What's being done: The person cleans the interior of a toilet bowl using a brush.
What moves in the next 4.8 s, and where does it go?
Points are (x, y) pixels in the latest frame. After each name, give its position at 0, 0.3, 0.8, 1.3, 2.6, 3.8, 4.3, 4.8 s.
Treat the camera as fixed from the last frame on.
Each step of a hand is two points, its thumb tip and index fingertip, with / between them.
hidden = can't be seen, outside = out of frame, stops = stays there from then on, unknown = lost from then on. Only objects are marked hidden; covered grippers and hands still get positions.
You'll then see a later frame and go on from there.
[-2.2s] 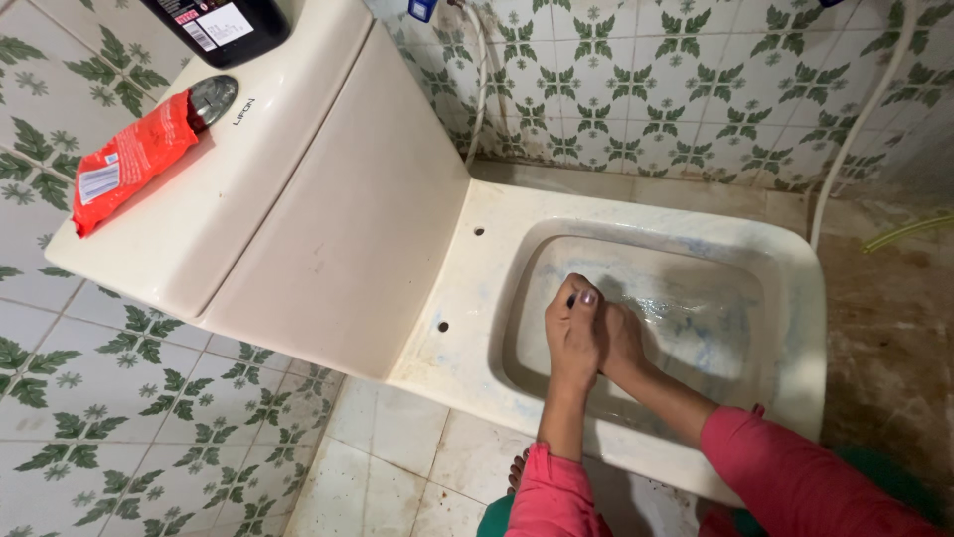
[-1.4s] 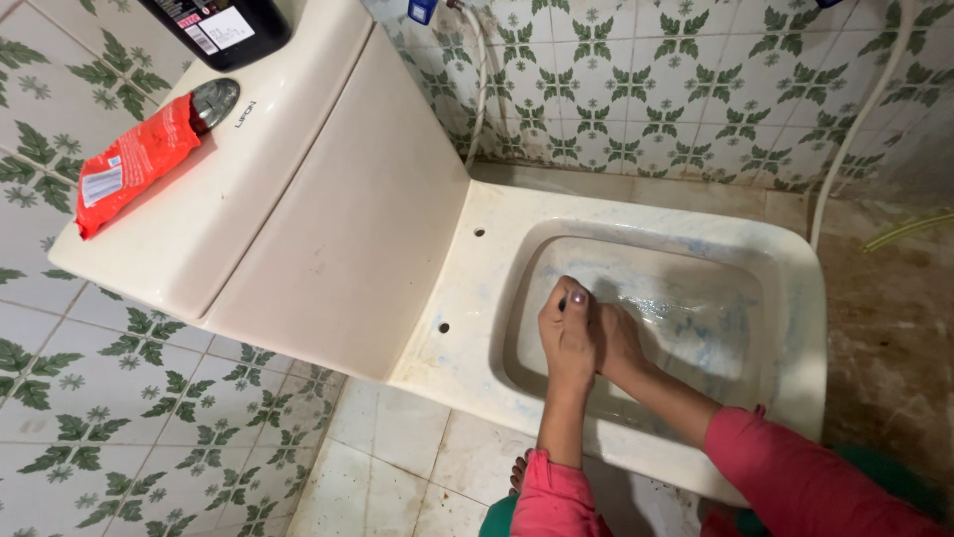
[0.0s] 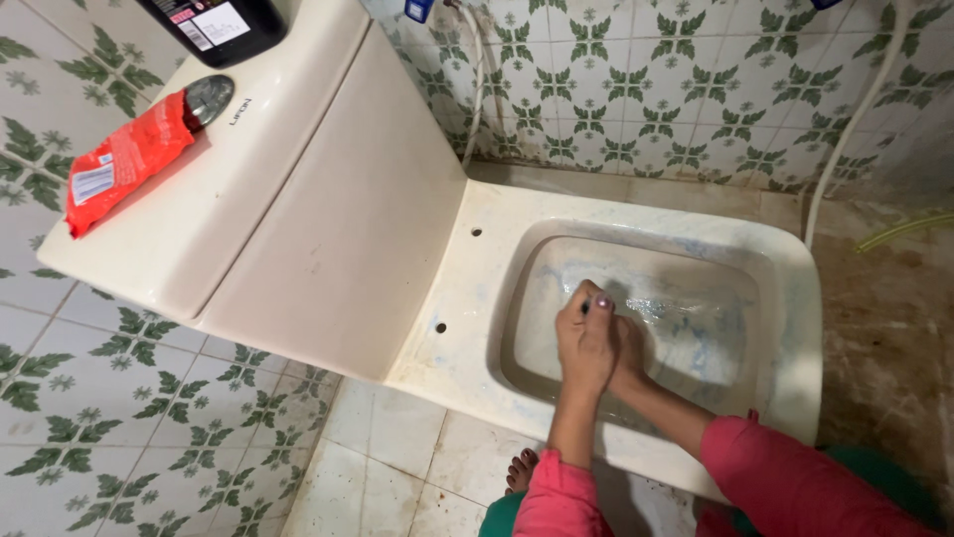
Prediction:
toilet brush with orange head and metal handle: (587, 310) (591, 312) (593, 315) (588, 312) (603, 304) (598, 307) (602, 325) (607, 340)
left hand: (602, 290)/(606, 315) (611, 296)/(611, 319) (611, 293)/(611, 319) (607, 296)/(607, 321) (623, 280)/(622, 305) (625, 289)/(624, 310) (646, 326)/(616, 347) (657, 351)/(636, 365)
right hand: (581, 329)/(592, 334) (584, 328)/(595, 336) (582, 331)/(593, 339) (582, 332)/(593, 334) (585, 324)/(598, 325) (589, 326)/(601, 321) (585, 341)/(595, 325) (602, 362)/(604, 336)

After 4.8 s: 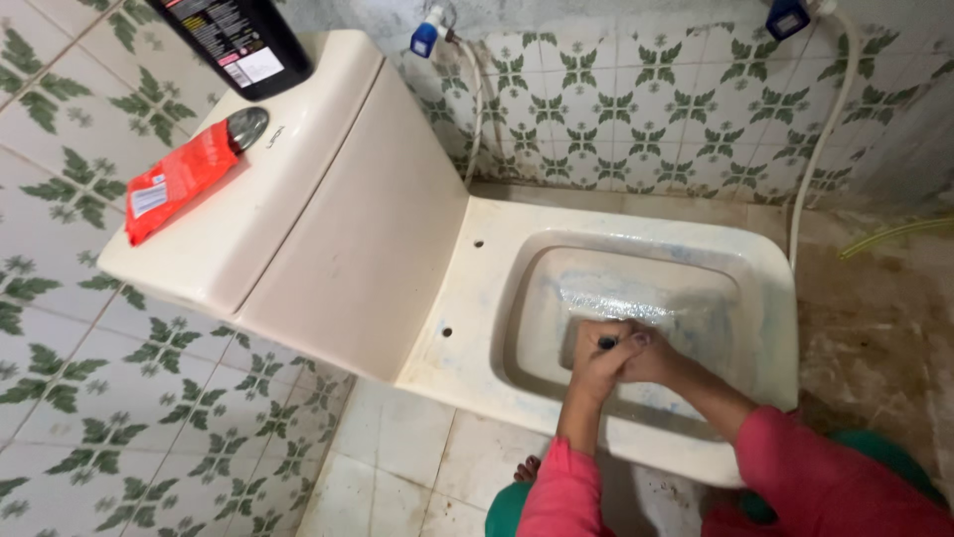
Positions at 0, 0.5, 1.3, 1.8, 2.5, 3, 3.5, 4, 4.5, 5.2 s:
toilet brush with orange head and metal handle: (607, 343) (630, 348) (613, 362) (597, 357) (601, 405) (659, 390) (667, 415) (745, 391) (721, 370) (821, 406)
left hand: (647, 345)/(631, 359) (670, 348)/(655, 368) (651, 355)/(634, 385) (633, 336)/(619, 372) (698, 492)/(685, 466) (568, 463)/(539, 435) (536, 449)/(503, 427) (527, 448)/(503, 431) (560, 457)/(542, 435) (566, 453)/(551, 429)
right hand: (605, 368)/(606, 344) (611, 363)/(616, 338) (602, 379)/(619, 355) (578, 368)/(595, 341) (613, 374)/(601, 376) (691, 419)/(656, 388) (671, 419)/(642, 394) (756, 401)/(724, 370) (728, 382)/(714, 370) (818, 418)/(781, 392)

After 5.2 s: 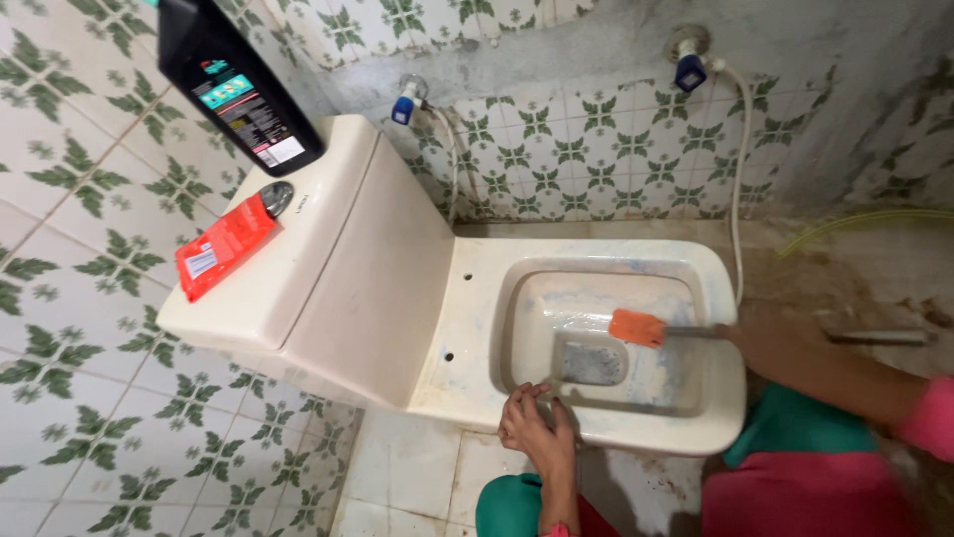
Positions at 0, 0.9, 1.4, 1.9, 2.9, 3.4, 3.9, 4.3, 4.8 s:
toilet brush with orange head and metal handle: (738, 333) (690, 364) (639, 353) (635, 330) (608, 321) (563, 307) (553, 299) (559, 293) (562, 297)
left hand: (557, 404)/(542, 387) (549, 404)/(536, 390) (536, 401)/(525, 389) (529, 407)/(519, 396) (522, 403)/(513, 392) stops
right hand: (737, 341)/(710, 329) (697, 376)/(696, 377) (657, 365)/(635, 352) (655, 337)/(658, 336) (622, 320)/(633, 309) (566, 311)/(575, 304) (559, 304)/(568, 295) stops

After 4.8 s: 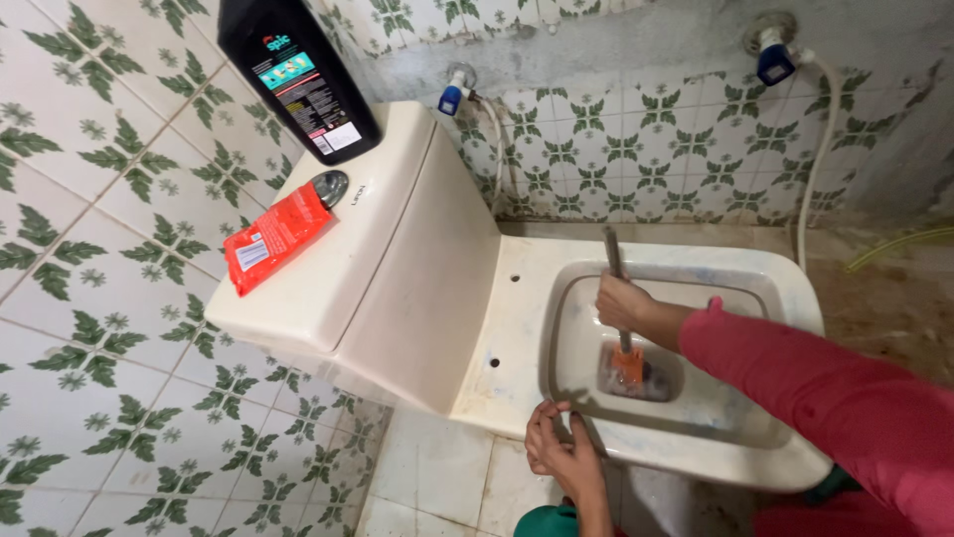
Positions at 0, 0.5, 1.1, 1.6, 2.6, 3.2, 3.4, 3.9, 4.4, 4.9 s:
toilet brush with orange head and metal handle: (620, 307) (628, 307) (702, 346) (710, 357) (705, 361) (712, 363) (693, 367) (731, 410) (702, 413) (691, 400)
right hand: (620, 312)/(633, 308) (630, 315)/(641, 314) (703, 368)/(696, 357) (712, 375)/(703, 365) (700, 380)/(694, 368) (729, 373)/(733, 368) (708, 376)/(705, 372) (755, 423)/(712, 389) (724, 419)/(676, 392) (704, 413)/(672, 388)

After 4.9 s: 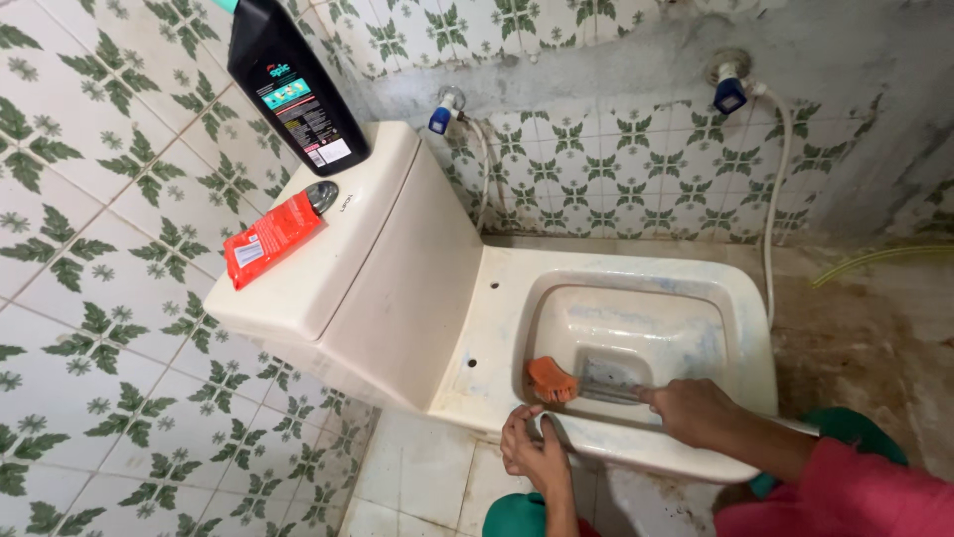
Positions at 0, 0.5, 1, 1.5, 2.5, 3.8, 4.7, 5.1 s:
toilet brush with orange head and metal handle: (650, 398) (639, 385) (635, 372) (634, 353) (636, 366) (665, 395) (680, 333) (715, 329)
right hand: (661, 410)/(634, 387) (661, 397)/(643, 382) (654, 379)/(638, 364) (652, 369)/(640, 354) (655, 381)/(636, 360) (688, 413)/(654, 391) (694, 344)/(676, 329) (727, 340)/(693, 318)

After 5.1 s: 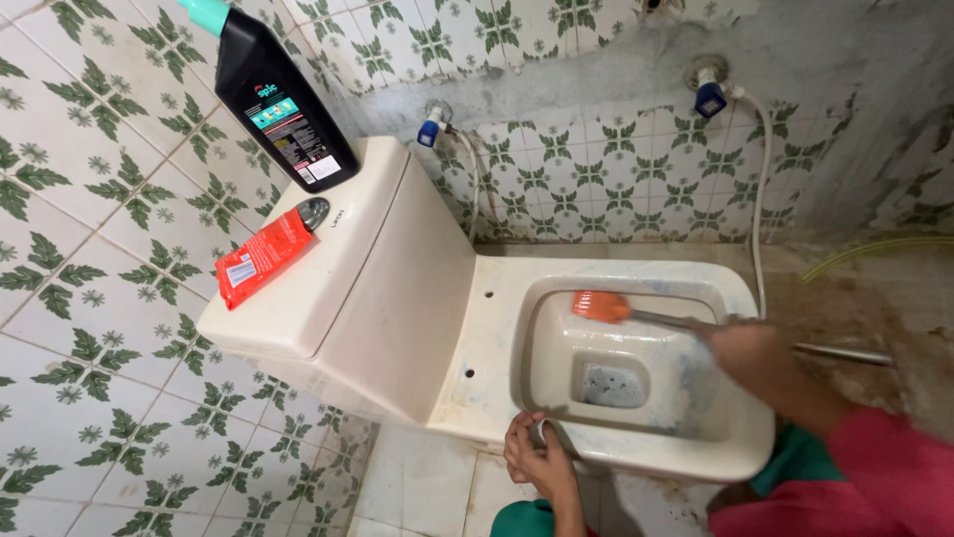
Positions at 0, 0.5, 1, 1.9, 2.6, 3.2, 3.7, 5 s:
toilet brush with orange head and metal handle: (708, 330) (769, 327) (702, 333) (756, 340) (745, 315) (754, 339) (763, 365) (705, 374)
right hand: (721, 341)/(686, 319) (784, 342)/(749, 315) (709, 343)/(687, 328) (745, 369)/(731, 359) (731, 353)/(734, 327) (741, 358)/(739, 352) (768, 380)/(752, 380) (708, 384)/(681, 365)

